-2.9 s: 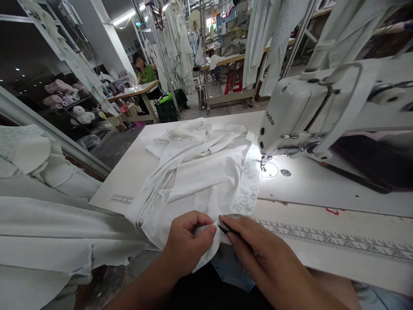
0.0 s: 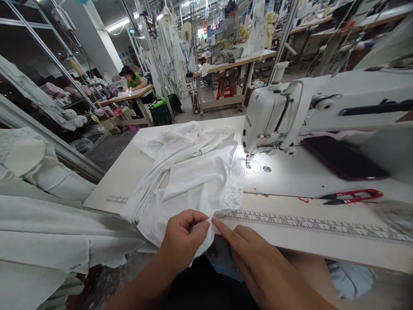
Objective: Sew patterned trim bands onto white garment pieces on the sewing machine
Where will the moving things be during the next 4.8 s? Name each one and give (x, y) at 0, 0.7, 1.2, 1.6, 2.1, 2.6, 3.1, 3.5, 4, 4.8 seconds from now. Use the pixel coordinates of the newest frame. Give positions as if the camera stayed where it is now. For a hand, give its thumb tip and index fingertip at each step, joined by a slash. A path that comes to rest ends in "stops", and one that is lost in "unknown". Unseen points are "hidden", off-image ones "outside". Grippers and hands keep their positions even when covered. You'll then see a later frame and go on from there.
dark-handled awl: hidden hidden (224, 228) (232, 220) (237, 218) (239, 217) (243, 219) (246, 214) (242, 218) (245, 217)
left hand: (207, 221)/(210, 223) (208, 222)/(212, 223) (207, 221)/(210, 223) (214, 226)/(219, 224) (219, 224)/(212, 228) (223, 224)/(217, 227) (226, 226)/(215, 228) (218, 222)/(217, 223) (223, 229)/(225, 229) (225, 226)/(226, 229)
right hand: (235, 246)/(212, 219) (240, 245)/(215, 218) (232, 239)/(222, 236) (223, 221)/(221, 230) (225, 220)/(227, 235) (227, 218)/(226, 231) (229, 217)/(229, 230) (230, 213)/(224, 216) (236, 226)/(233, 233) (231, 216)/(224, 219)

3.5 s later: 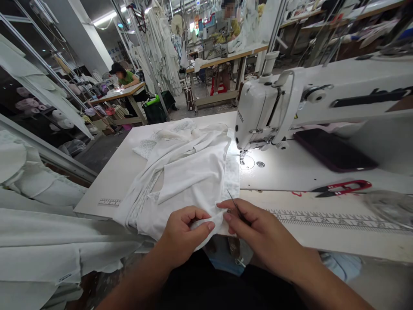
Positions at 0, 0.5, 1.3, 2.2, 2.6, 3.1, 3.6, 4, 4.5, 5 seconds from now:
dark-handled awl: (239, 212) (235, 216) (238, 215) hidden hidden hidden hidden hidden hidden (250, 223)
left hand: (212, 222)/(211, 223) (217, 229)/(219, 229) (219, 225)/(220, 228) (215, 220)/(218, 223) (214, 220)/(218, 222) (212, 220)/(216, 221) (213, 220)/(217, 222) (212, 220)/(217, 221) (214, 220)/(218, 221) (221, 223)/(224, 226)
right hand: (223, 212)/(217, 215) (230, 225)/(227, 232) (225, 215)/(218, 219) (243, 240)/(219, 212) (244, 243)/(218, 211) (240, 243)/(218, 211) (237, 240)/(216, 209) (236, 240)/(216, 209) (234, 241)/(218, 208) (239, 223)/(229, 194)

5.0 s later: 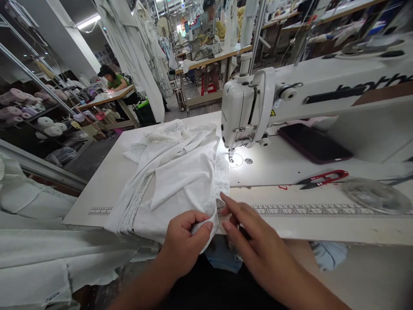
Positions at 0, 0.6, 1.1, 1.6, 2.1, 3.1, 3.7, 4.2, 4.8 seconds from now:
dark-handled awl: (236, 220) (228, 214) (230, 215) (225, 217) (223, 215) (233, 221) (231, 230) (230, 220) (229, 219)
left hand: (210, 223)/(214, 225) (203, 221)/(205, 223) (197, 223)/(206, 218) (200, 215)/(203, 228) (205, 224)/(205, 233) (212, 234)/(210, 231) (205, 230)/(209, 230) (197, 231)/(204, 231) (206, 229)/(207, 233)
right hand: (226, 221)/(216, 194) (215, 217)/(205, 192) (217, 215)/(207, 192) (212, 218)/(208, 222) (213, 214)/(220, 233) (217, 224)/(214, 231) (217, 228)/(213, 236) (215, 225)/(218, 235) (214, 225)/(206, 211)

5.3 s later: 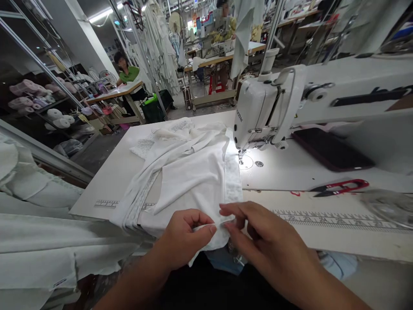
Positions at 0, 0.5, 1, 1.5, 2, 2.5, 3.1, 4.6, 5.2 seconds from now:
dark-handled awl: (245, 227) hidden hidden hidden hidden hidden hidden (224, 226) (255, 208)
left hand: (215, 226)/(215, 232) (219, 230)/(217, 232) (215, 222)/(211, 222) (213, 220)/(210, 222) (211, 220)/(210, 222) (211, 221)/(210, 223) (208, 217)/(208, 226) (218, 223)/(218, 230) (209, 217)/(208, 223)
right hand: (230, 222)/(219, 208) (230, 221)/(228, 220) (239, 240)/(214, 214) (239, 242)/(215, 214) (240, 243)/(214, 215) (241, 242)/(214, 215) (238, 244)/(213, 217) (232, 238)/(215, 216) (258, 217)/(244, 200)

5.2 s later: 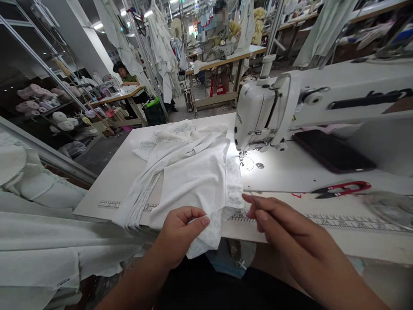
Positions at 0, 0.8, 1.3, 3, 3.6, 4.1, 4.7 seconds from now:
dark-handled awl: (256, 208) (239, 211) (275, 216) (299, 165) stops
red thread snips: (343, 189) (343, 189) (343, 189) (312, 202) (236, 205) (234, 200) hidden
left hand: (211, 217)/(210, 223) (212, 219)/(212, 222) (228, 204)/(230, 184) (204, 194)/(212, 193) (213, 197)/(224, 196) (213, 196)/(225, 197) (241, 212)/(251, 202)
right hand: (259, 218)/(245, 201) (227, 215)/(217, 204) (270, 207)/(260, 192) (315, 203)/(301, 190) (233, 210)/(225, 202) (233, 208)/(223, 202) (278, 184)/(269, 177)

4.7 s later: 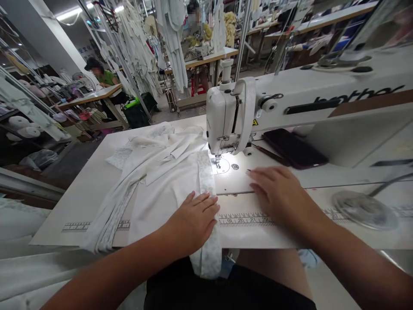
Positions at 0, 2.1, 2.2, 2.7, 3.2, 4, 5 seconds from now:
white garment with patterned trim: (155, 185) (167, 164) (167, 164) (168, 163) (170, 163) (158, 172) (146, 179)
left hand: (215, 219)/(225, 207) (211, 162)/(213, 163) (212, 163)/(215, 163) (213, 163)/(218, 160) (216, 173)/(218, 171) (223, 194)/(225, 190) (238, 105)/(231, 110)
right hand: (248, 186)/(241, 179) (223, 185)/(222, 182) (223, 187)/(223, 183) (225, 187)/(225, 184) (227, 187)/(224, 183) (226, 188)/(226, 188) (228, 185)/(225, 189)

